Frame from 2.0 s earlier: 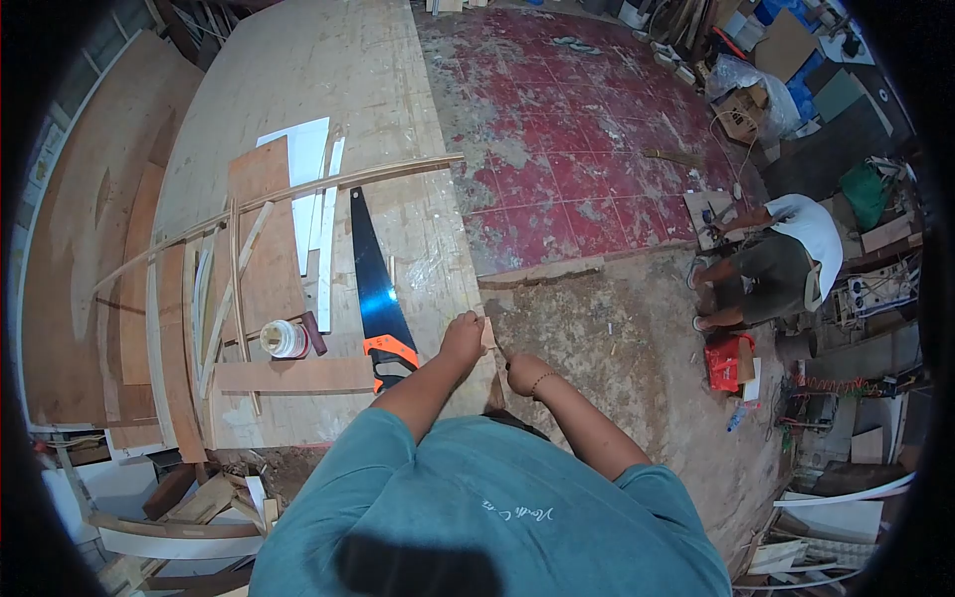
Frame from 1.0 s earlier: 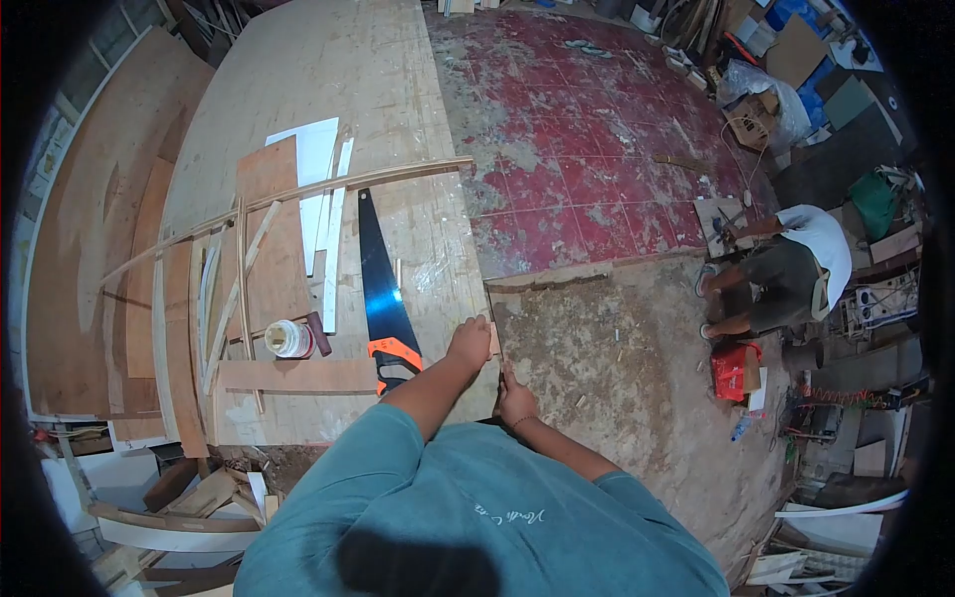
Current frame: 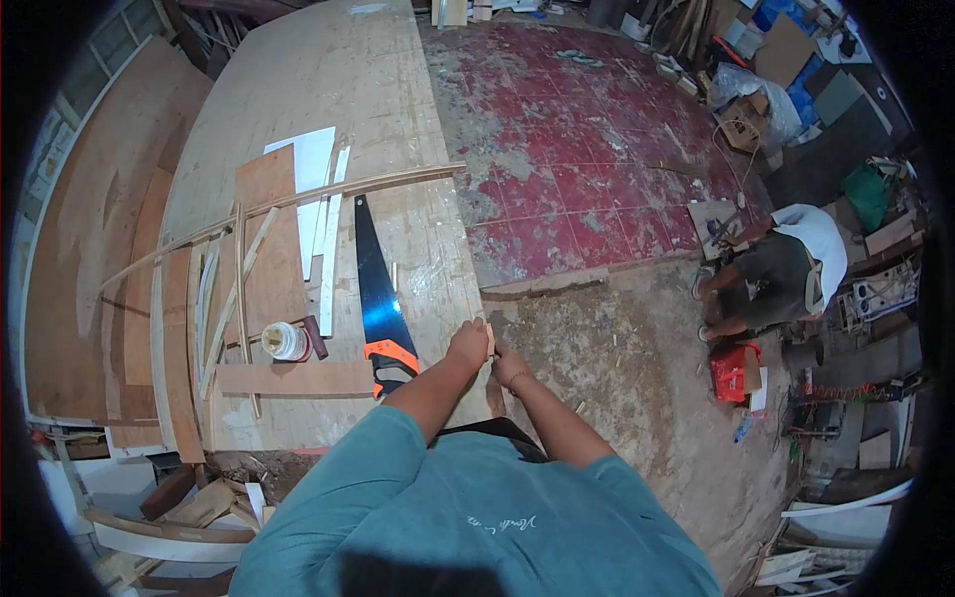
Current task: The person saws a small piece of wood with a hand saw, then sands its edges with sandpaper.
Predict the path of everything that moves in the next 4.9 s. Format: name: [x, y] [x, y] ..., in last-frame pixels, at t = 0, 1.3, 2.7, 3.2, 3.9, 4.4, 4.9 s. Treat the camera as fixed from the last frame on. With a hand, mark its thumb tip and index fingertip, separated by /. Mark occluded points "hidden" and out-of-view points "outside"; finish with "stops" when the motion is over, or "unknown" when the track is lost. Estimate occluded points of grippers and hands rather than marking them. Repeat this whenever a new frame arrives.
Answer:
small square plywood piece: [489, 339] [489, 340] [310, 404] [266, 405] [272, 410] [254, 425] [235, 439]
orange-handled hand saw: [380, 304] [380, 304] [371, 303] [386, 294] [417, 283] [403, 281] [403, 281]
thin black-handled saw: [494, 345] [486, 360] [175, 415] stops
left hand: [483, 357]/[479, 332] [483, 356]/[479, 332] [306, 400]/[307, 386] [254, 408]/[272, 381] [249, 412]/[279, 388] [219, 418]/[252, 397] [214, 433]/[236, 412]
right hand: [493, 357]/[494, 344] [498, 362]/[496, 354] [382, 389]/[384, 366] [413, 377]/[411, 364] [464, 363]/[458, 348] [339, 351]/[341, 336] [315, 333]/[319, 320]

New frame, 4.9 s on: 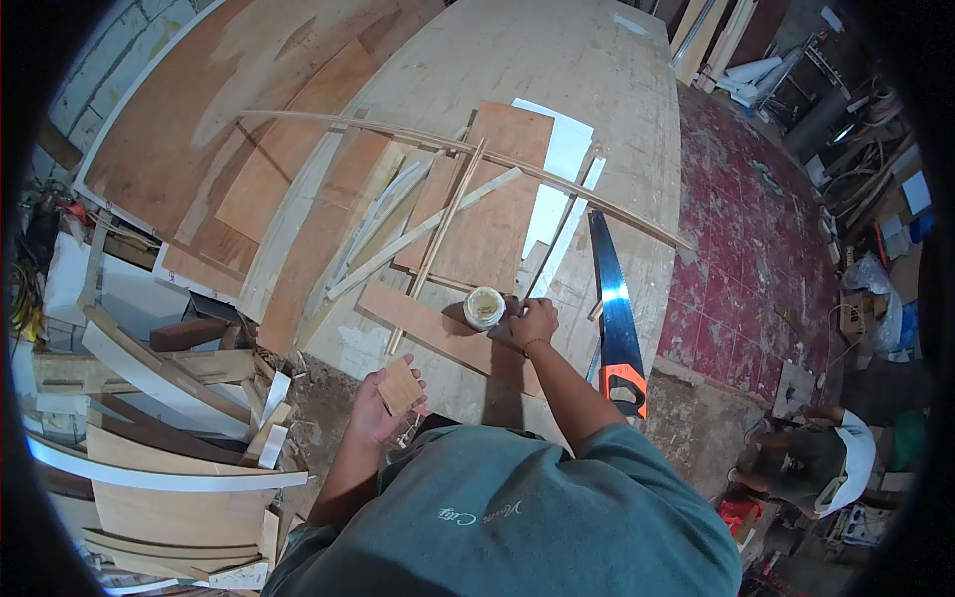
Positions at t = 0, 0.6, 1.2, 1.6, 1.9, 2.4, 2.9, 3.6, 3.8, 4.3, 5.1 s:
small square plywood piece: [398, 387] [533, 402] [555, 411] [541, 395] [551, 394] [529, 401] [526, 404] [521, 407] [519, 416] [581, 374] [543, 376]
folded maroon sandpaper: [513, 310] [589, 376] [614, 382] [602, 378] [610, 374] [536, 428] [532, 419] [545, 381] [553, 394] [630, 367] [556, 392]
left hand: [378, 370]/[410, 357] [523, 401]/[565, 388] [541, 414]/[586, 394] [550, 426]/[570, 376] [531, 395]/[564, 356] [546, 384]/[564, 362] [542, 407]/[553, 393] [540, 369]/[553, 383] [547, 383]/[557, 399] [575, 388]/[574, 360] [540, 388]/[564, 363]
right hand: [515, 317]/[526, 308] [583, 393]/[596, 363] [619, 392]/[615, 374] [607, 384]/[596, 375] [606, 385]/[611, 375] [542, 446]/[541, 416] [544, 443]/[530, 430] [552, 403]/[550, 373] [547, 415]/[547, 389] [625, 378]/[612, 364] [567, 418]/[568, 388]

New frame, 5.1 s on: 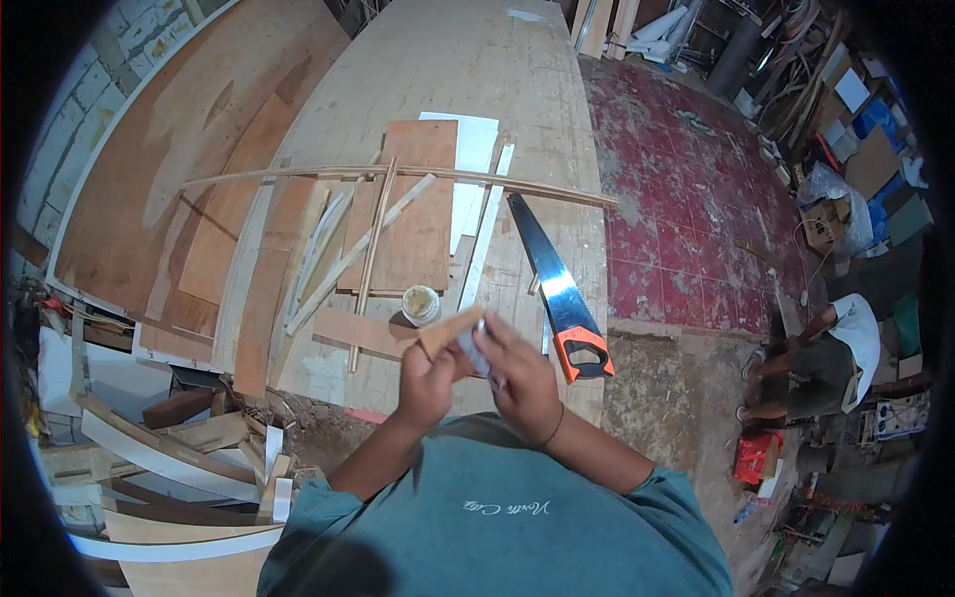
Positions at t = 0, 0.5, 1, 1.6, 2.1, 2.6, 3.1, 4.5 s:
small square plywood piece: [451, 334] [419, 318] [425, 324] [462, 360] [460, 359] [443, 356] [426, 353] [423, 322]
folded maroon sandpaper: [476, 351] [475, 367] [507, 323] [480, 349] [523, 344] [459, 395] [525, 388] [446, 347]
left hand: [449, 345]/[469, 319] [412, 308]/[425, 293] [407, 310]/[423, 296] [483, 377]/[488, 358] [460, 367]/[457, 349] [466, 363]/[476, 363] [430, 365]/[433, 346] [412, 326]/[420, 308]
right hand: [488, 371]/[471, 336] [492, 383]/[471, 354] [513, 359]/[503, 327] [482, 364]/[467, 335] [517, 358]/[505, 331] [501, 414]/[465, 378] [530, 399]/[499, 375] [464, 367]/[443, 335]

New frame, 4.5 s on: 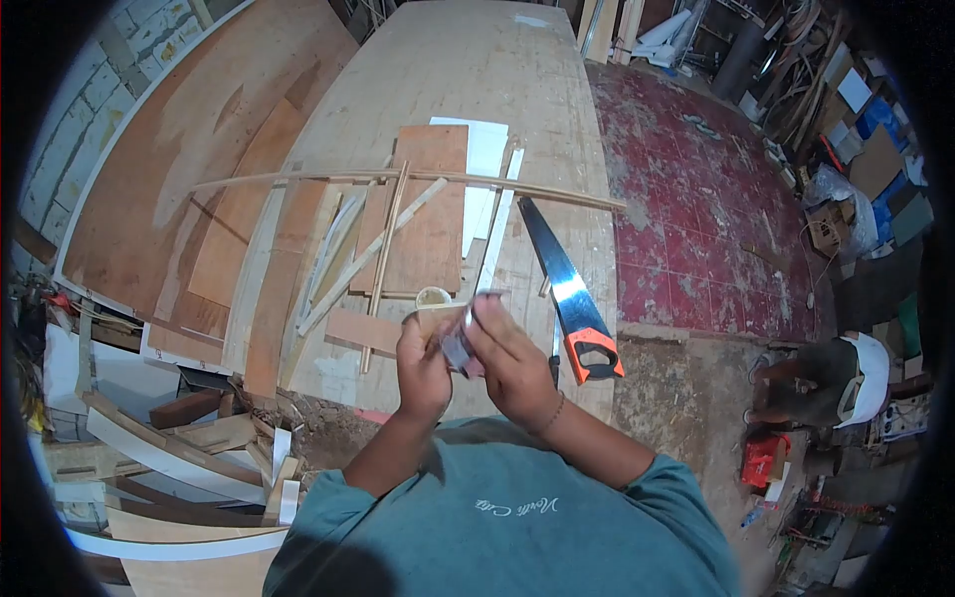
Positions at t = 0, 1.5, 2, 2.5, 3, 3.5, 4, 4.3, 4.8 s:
small square plywood piece: [440, 319] [476, 338] [447, 322] [461, 334] [472, 353] [463, 358] [480, 358] stops
folded maroon sandpaper: [464, 343] [519, 329] [506, 354] [494, 334] [540, 318] [504, 381] [507, 346] [466, 405] [511, 313]
left hand: [430, 323]/[437, 307] [476, 341]/[487, 321] [447, 320]/[456, 308] [457, 326]/[473, 311] [466, 344]/[482, 329] [456, 357]/[475, 339] [464, 330]/[493, 335] [479, 330]/[505, 341] [488, 353]/[516, 336]
right hand: [481, 364]/[462, 331] [523, 350]/[508, 309] [517, 379]/[494, 345] [513, 355]/[503, 315] [536, 352]/[526, 315] [518, 404]/[503, 380] [516, 378]/[497, 348] [482, 426]/[476, 403] [500, 365]/[497, 342]

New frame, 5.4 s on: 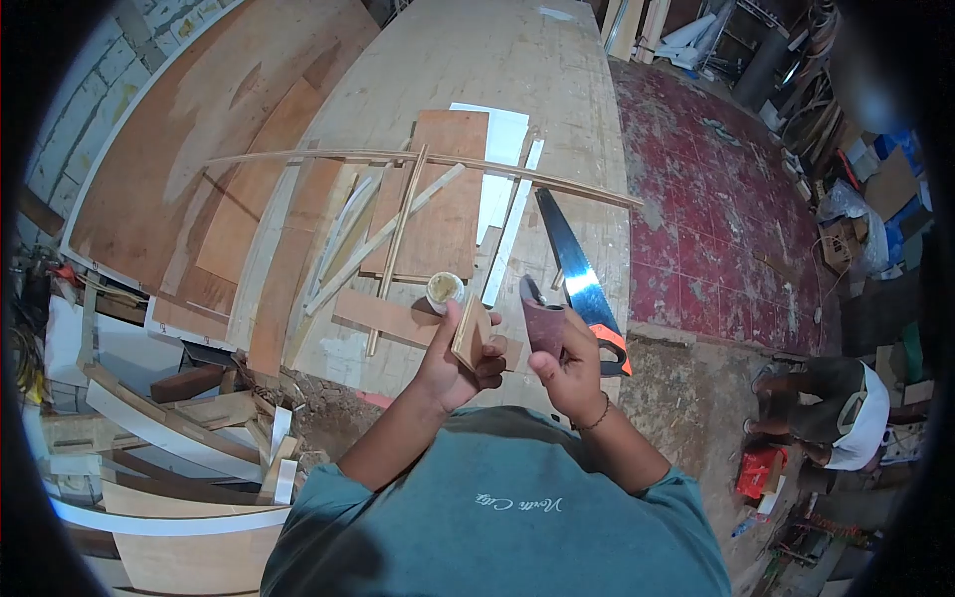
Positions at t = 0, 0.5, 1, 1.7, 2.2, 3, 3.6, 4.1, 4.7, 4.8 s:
small square plywood piece: [472, 333] [458, 333] [441, 336] [458, 332] [480, 356] [483, 351] [498, 345] [490, 360] [500, 347] [502, 346]
folded maroon sandpaper: [543, 321] [548, 332] [477, 358] [475, 389] [471, 387] [589, 293] [501, 379] [544, 327] [488, 385] [493, 374]
left hand: [450, 303]/[498, 318] [421, 308]/[468, 288] [392, 309]/[439, 284] [420, 284]/[477, 278] [495, 317]/[527, 327] [459, 336]/[511, 305] [509, 375]/[521, 325] [506, 395]/[517, 347] [520, 393]/[519, 333] [511, 388]/[515, 336]
right hand: [523, 357]/[525, 320] [527, 364]/[531, 336] [490, 382]/[469, 350] [489, 409]/[470, 382] [493, 394]/[472, 382] [579, 320]/[578, 286] [526, 378]/[515, 352] [540, 363]/[540, 352] [502, 400]/[488, 380] [509, 391]/[496, 371]

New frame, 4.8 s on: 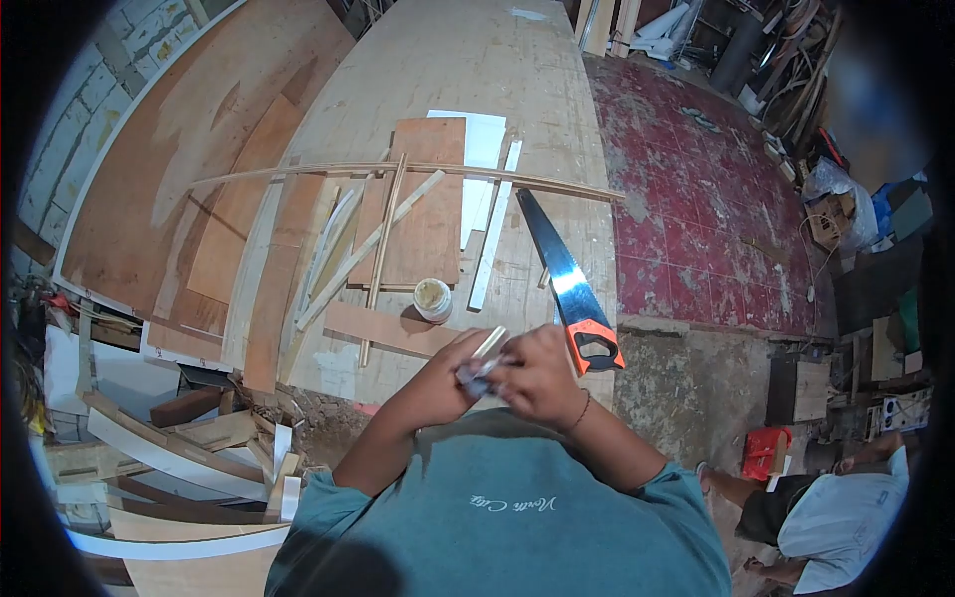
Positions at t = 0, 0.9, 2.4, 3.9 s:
small square plywood piece: [486, 346] [455, 354] [465, 349] [512, 318]
folded maroon sandpaper: [479, 375] [553, 328] [450, 399] [612, 341]
left hand: [498, 388]/[499, 336] [462, 354]/[476, 332] [452, 299]/[495, 317] [518, 321]/[508, 301]
right hand: [497, 391]/[482, 371] [543, 357]/[537, 320] [470, 408]/[452, 386] [615, 352]/[615, 346]

